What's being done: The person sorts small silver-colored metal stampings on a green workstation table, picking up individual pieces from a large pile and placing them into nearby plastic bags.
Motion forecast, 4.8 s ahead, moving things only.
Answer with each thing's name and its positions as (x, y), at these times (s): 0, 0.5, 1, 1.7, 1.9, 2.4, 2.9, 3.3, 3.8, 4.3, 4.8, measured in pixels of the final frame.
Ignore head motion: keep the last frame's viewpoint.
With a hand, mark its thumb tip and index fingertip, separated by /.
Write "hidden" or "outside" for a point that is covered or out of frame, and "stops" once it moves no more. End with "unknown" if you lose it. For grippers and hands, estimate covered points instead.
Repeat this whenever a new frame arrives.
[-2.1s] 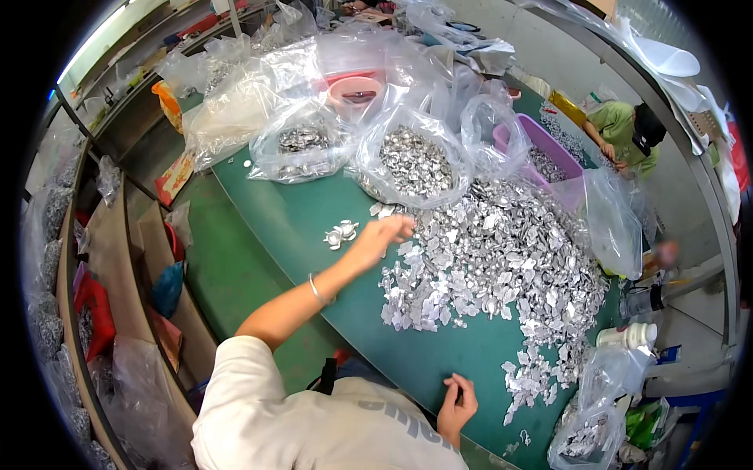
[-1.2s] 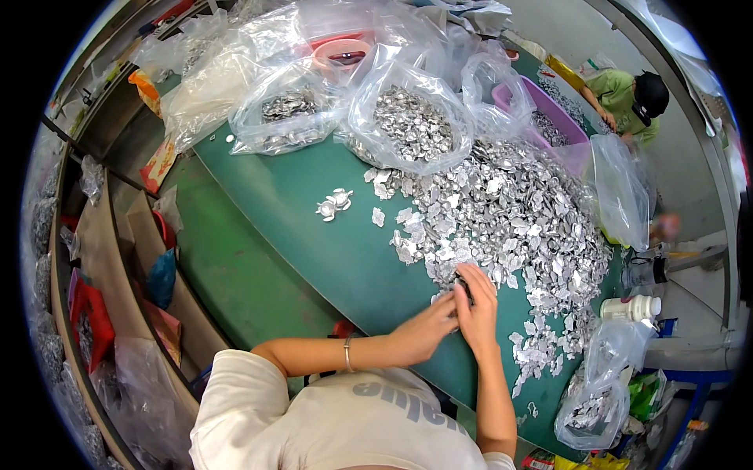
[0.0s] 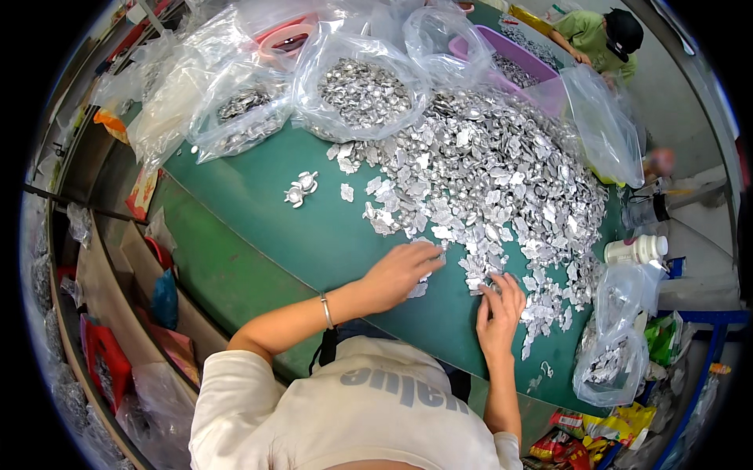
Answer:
left hand: (420, 280)/(438, 263) (385, 253)/(405, 237) (438, 270)/(452, 253) (438, 307)/(452, 294) (430, 321)/(443, 311) (418, 306)/(432, 291) (390, 294)/(401, 275) (392, 302)/(401, 276) (376, 262)/(378, 235) (417, 246)/(433, 217) (358, 214)/(367, 193)
right hand: (486, 299)/(484, 284) (500, 286)/(506, 272) (471, 294)/(480, 279) (461, 296)/(466, 288) (467, 272)/(476, 263) (430, 256)/(436, 243) (413, 256)/(418, 244) (406, 256)/(409, 249) (413, 272)/(418, 261) (439, 259)/(440, 234) (455, 233)/(456, 213)

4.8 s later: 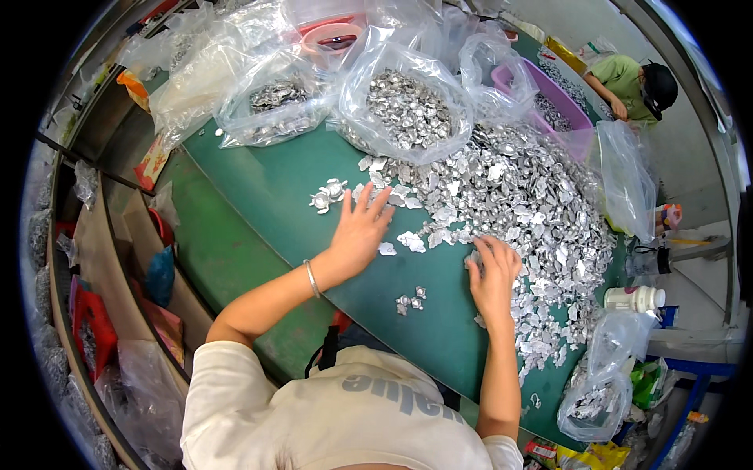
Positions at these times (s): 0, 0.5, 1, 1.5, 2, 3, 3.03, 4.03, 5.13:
small bunch of silver metal stampings: (411, 301) (411, 301) (411, 301) (411, 301) (411, 301) (411, 301) (411, 301) (410, 307) (358, 340)
left hand: (380, 229)/(392, 210) (428, 234)/(434, 223) (434, 242)/(442, 230) (428, 241)/(431, 232) (413, 275)/(422, 257) (422, 215)/(432, 206) (422, 215)/(431, 206) (387, 357)/(397, 356) (374, 318)/(378, 335)
right hand: (471, 262)/(475, 243) (441, 283)/(449, 275) (465, 227)/(470, 227) (438, 284)/(443, 280) (454, 262)/(459, 249) (451, 246)/(455, 225) (448, 243)/(450, 222) (408, 320)/(413, 284) (420, 345)/(415, 340)

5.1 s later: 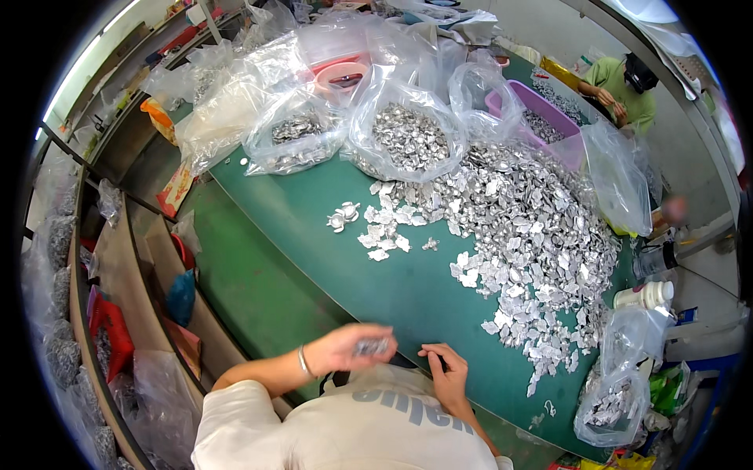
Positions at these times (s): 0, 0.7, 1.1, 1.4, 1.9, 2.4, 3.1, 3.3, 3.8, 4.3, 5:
left hand: (386, 326)/(390, 341) (432, 310)/(447, 294) (495, 306)/(515, 294) (478, 298)/(504, 291) (446, 295)/(469, 277) (428, 311)/(453, 308) (452, 280)/(470, 268) (441, 272)/(457, 263) (481, 259)/(487, 245) (467, 251)/(473, 246) (484, 247)/(495, 232)
right hand: (431, 353)/(425, 347) (505, 340)/(529, 327) (447, 332)/(461, 311) (497, 320)/(501, 308) (479, 319)/(488, 296) (496, 299)/(513, 281) (510, 306)/(523, 289) (486, 293)/(499, 275) (478, 277)/(488, 275) (463, 300)/(468, 296) (492, 262)/(497, 261)

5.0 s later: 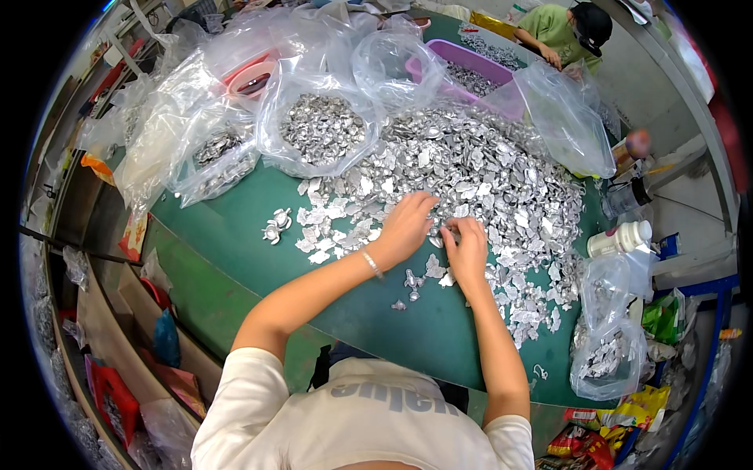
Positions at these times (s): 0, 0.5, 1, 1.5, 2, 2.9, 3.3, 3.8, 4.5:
left hand: (429, 222)/(437, 204) (420, 257)/(426, 247) (420, 230)/(425, 220) (423, 226)/(428, 218) (418, 256)/(431, 242) (413, 286)/(423, 279) (433, 239)/(437, 233) (423, 299)/(429, 289) (417, 309)/(431, 291)
right hand: (442, 236)/(448, 233) (427, 280)/(430, 275) (444, 236)/(446, 235) (447, 225)/(446, 222) (452, 242)/(448, 232) (437, 270)/(439, 263) (445, 249)/(448, 241) (453, 267)/(449, 257) (442, 273)/(436, 262)

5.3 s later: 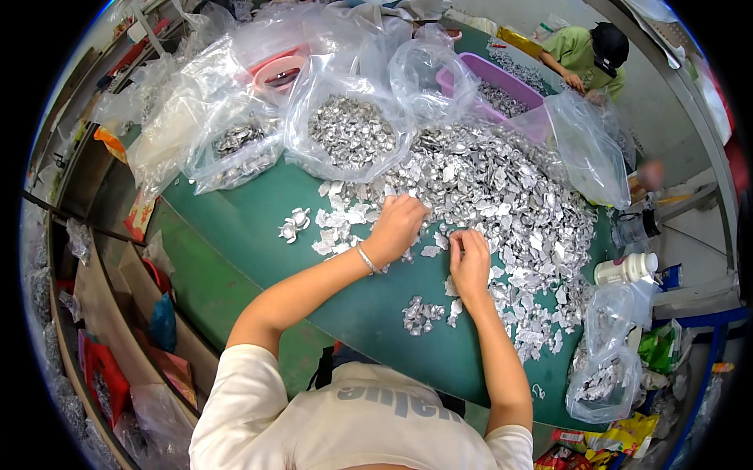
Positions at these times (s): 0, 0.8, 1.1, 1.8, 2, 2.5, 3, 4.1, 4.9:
left hand: (421, 221)/(430, 207) (417, 221)/(427, 211) (408, 216)/(422, 209) (419, 266)/(433, 250) (422, 286)/(439, 267) (417, 205)/(419, 200) (424, 239)/(423, 235) (422, 239)/(429, 229) (433, 324)/(445, 308)
right hand: (453, 241)/(455, 240) (444, 240)/(446, 235) (441, 276)/(445, 275) (442, 264)/(450, 260) (438, 264)/(441, 253) (435, 223)/(435, 213) (449, 247)/(451, 243) (453, 244)/(456, 239) (475, 299)/(478, 286)

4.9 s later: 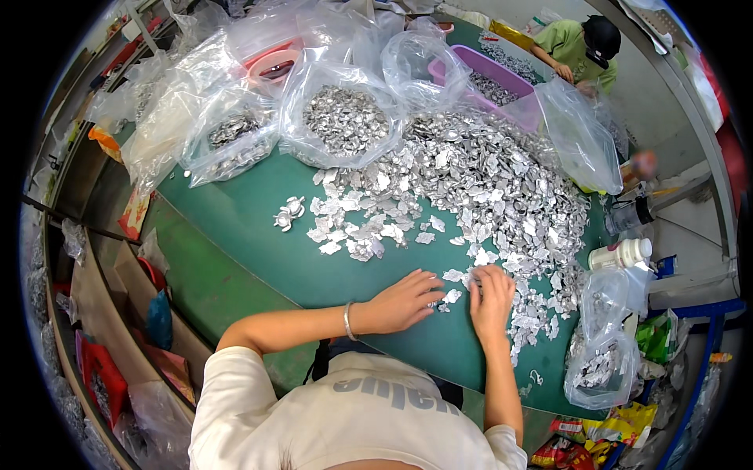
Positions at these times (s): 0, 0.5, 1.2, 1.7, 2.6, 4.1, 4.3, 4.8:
handful of small silver metal stampings: (433, 305) (433, 305) (433, 305) (398, 322) (389, 327) (380, 364) stops
left hand: (428, 312)/(440, 295) (431, 320)/(446, 297) (394, 356)/(404, 360) (392, 341)/(408, 361) (385, 279)/(386, 272) (393, 332)/(415, 350) (397, 342)/(417, 358) (393, 338)/(408, 354)
right hand: (470, 286)/(472, 273) (461, 303)/(466, 292) (432, 311)/(436, 294) (403, 323)/(404, 295) (403, 330)/(408, 295) (392, 356)/(391, 333) (380, 338)/(378, 314) (416, 256)/(420, 244)

